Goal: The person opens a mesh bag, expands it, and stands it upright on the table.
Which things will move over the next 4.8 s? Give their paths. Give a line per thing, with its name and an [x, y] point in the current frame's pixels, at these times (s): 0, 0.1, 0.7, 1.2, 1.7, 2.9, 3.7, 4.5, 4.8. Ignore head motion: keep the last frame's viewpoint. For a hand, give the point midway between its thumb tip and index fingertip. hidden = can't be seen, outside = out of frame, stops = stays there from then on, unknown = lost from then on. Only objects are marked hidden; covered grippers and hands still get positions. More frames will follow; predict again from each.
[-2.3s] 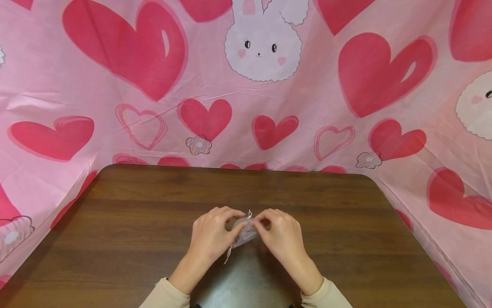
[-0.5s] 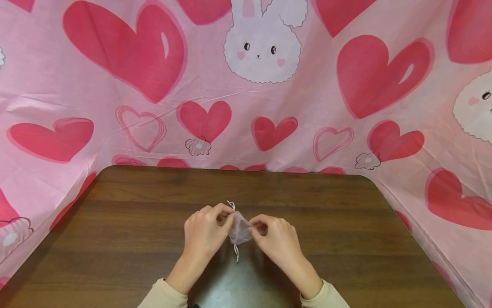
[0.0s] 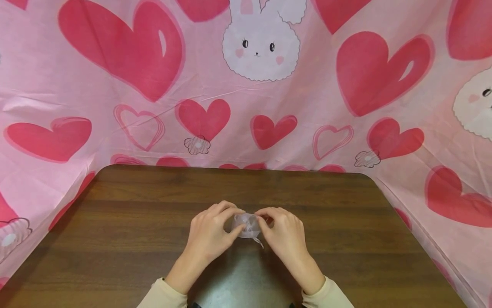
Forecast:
small translucent mesh drawstring bag: [248, 226] [248, 226] [241, 224] [242, 220] [243, 225] [243, 215] [245, 214] [245, 226] [246, 229]
left hand: [243, 221] [244, 222] [232, 212] [232, 211] [233, 220] [233, 212] [234, 216] [233, 215] [238, 221]
right hand: [257, 219] [256, 218] [252, 228] [254, 223] [252, 220] [254, 213] [256, 207] [253, 221] [254, 223]

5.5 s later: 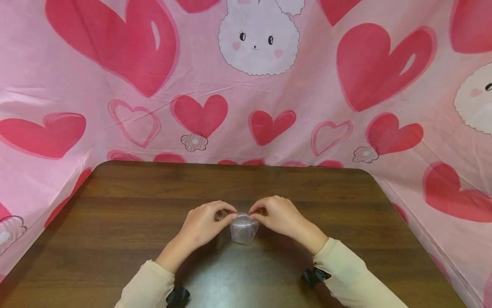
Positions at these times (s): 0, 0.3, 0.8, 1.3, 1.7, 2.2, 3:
small translucent mesh drawstring bag: [244, 228] [243, 230] [245, 235] [243, 240] [243, 242] [241, 238] [242, 229]
left hand: [236, 217] [239, 216] [240, 220] [232, 231] [231, 233] [238, 223] [230, 223]
right hand: [249, 218] [247, 217] [247, 222] [249, 230] [249, 230] [245, 223] [254, 224]

